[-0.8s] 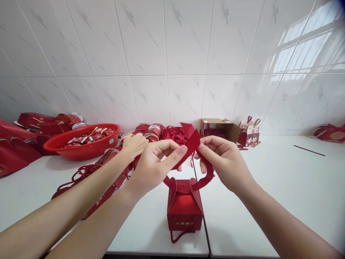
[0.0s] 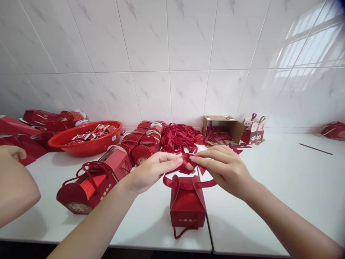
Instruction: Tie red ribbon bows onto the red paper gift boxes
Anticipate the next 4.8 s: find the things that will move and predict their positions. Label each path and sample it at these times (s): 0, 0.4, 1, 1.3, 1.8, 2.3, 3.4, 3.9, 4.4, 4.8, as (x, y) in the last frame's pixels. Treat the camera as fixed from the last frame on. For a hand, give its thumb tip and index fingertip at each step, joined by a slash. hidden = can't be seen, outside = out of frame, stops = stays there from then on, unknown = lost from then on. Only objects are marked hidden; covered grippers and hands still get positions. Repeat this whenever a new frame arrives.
red paper gift box with cord handle: (187, 205) (187, 202) (188, 203) (188, 202) (196, 204) (195, 218) (190, 217) (184, 214) (179, 217) (180, 211)
red satin ribbon: (187, 165) (188, 176) (187, 190) (188, 191) (192, 190) (192, 193) (189, 200) (183, 198) (179, 203) (180, 196)
left hand: (186, 159)/(194, 169) (143, 175)/(143, 176) (179, 188)/(175, 185) (178, 189)/(168, 192) (175, 202)/(171, 209) (186, 192)/(196, 194) (183, 196)/(182, 208) (176, 194)/(168, 200) (169, 199)/(158, 201) (170, 188)/(166, 189)
right hand: (207, 161)/(190, 162) (246, 173)/(240, 168) (203, 189)/(195, 174) (206, 186)/(200, 177) (216, 187)/(215, 196) (191, 196)/(190, 202) (211, 200)/(211, 203) (214, 206)/(213, 207) (210, 213)/(209, 214) (202, 229)/(196, 187)

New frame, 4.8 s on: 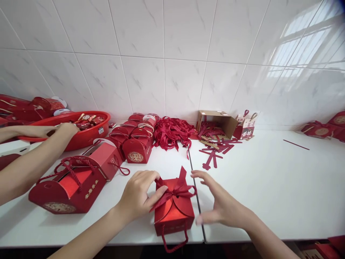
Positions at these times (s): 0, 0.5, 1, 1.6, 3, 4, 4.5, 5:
red paper gift box with cord handle: (174, 208) (223, 212) (262, 136) stops
red satin ribbon: (174, 192) (225, 197) (265, 129) stops
red paper gift box with cord handle: (137, 149) (137, 149) (137, 149) (141, 149) (168, 185) (173, 197) (170, 199) (168, 195)
red satin ribbon: hidden hidden hidden hidden (230, 190) (215, 210) (198, 198) (233, 188)
left hand: (163, 184)/(158, 185) (161, 198)/(176, 193) (136, 146)/(118, 131) (149, 149)/(134, 138) (171, 182)/(175, 173) (175, 184)/(182, 177) (169, 168)/(176, 168) (152, 184)/(153, 175)
right hand: (195, 223)/(190, 182) (241, 240)/(227, 182) (253, 189)/(261, 182) (251, 190)/(257, 183) (230, 150)/(231, 145) (192, 184)/(196, 186) (178, 174)/(174, 168) (296, 166)/(270, 174)

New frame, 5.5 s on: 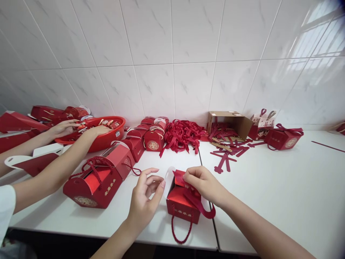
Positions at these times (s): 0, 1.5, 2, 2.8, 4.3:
red paper gift box with cord handle: (184, 200) (187, 200) stops
red satin ribbon: (197, 200) (195, 187) (208, 191) (200, 187) (189, 181)
left hand: (163, 182)/(158, 173) (171, 172)/(171, 180) (176, 182)/(165, 190) (174, 186)/(167, 191) (148, 172)/(151, 169)
right hand: (183, 177)/(192, 186) (206, 179)/(212, 192) (213, 183)/(222, 195) (223, 188)/(230, 190) (233, 177)/(233, 180)

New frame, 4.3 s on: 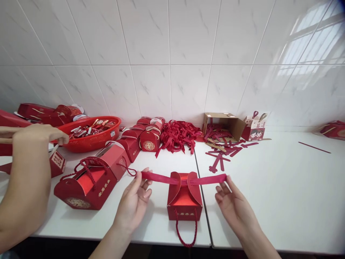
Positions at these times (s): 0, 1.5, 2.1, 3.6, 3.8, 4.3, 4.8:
red satin ribbon: (184, 181) (184, 154) (179, 165) (180, 158) (182, 157) (184, 183) (185, 182)
left hand: (143, 172)/(147, 169) (187, 149)/(189, 160) (176, 156)/(178, 165) (178, 180)/(184, 162) (159, 172)/(160, 161) (150, 189)/(150, 186) (174, 183)/(167, 180)
right hand: (227, 177)/(226, 179) (189, 147)/(188, 150) (201, 155)/(184, 163) (200, 158)/(188, 154) (217, 152)/(210, 153) (225, 164)/(222, 155) (199, 180)/(198, 168)

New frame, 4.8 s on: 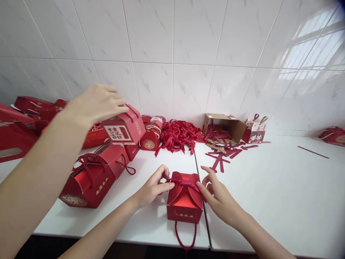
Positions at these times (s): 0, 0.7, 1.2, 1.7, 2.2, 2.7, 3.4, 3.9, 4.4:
red paper gift box with cord handle: (184, 199) (185, 196) (191, 206) (188, 210) (190, 207) (187, 200) (184, 203) (250, 162) (286, 140)
red satin ribbon: (185, 183) (185, 187) (190, 196) (190, 189) (191, 191) (187, 188) (184, 191) (250, 155) (291, 133)
left hand: (174, 184)/(167, 180) (165, 180)/(158, 187) (173, 202)/(179, 215) (180, 193)/(190, 194) (186, 194)/(199, 198) (171, 186)/(168, 191) (167, 188)/(163, 191) (163, 196)/(167, 178) (182, 174)/(179, 158)
right hand: (200, 182)/(199, 169) (215, 183)/(221, 186) (215, 184)/(216, 194) (188, 193)/(186, 198) (198, 200)/(197, 198) (205, 190)/(210, 192) (199, 230)/(195, 179) unknown

